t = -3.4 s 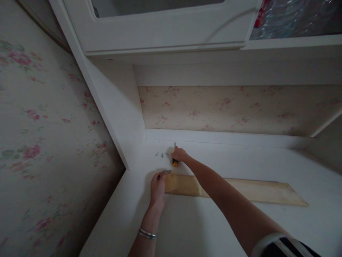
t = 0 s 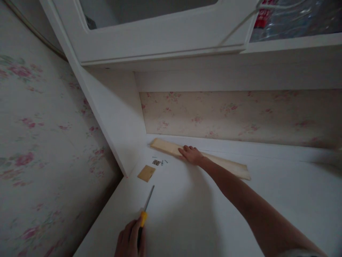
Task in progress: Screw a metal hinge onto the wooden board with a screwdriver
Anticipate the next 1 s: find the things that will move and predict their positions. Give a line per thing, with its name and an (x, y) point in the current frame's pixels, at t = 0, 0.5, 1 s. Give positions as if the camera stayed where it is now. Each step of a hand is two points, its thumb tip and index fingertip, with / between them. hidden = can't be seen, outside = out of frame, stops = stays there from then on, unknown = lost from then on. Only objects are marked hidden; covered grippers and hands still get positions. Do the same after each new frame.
yellow and black screwdriver: (144, 216) (152, 212) (159, 208)
long wooden board: (199, 158) (186, 153) (188, 155)
right hand: (180, 158)/(179, 150) (170, 156)/(168, 151) (200, 209)/(196, 210)

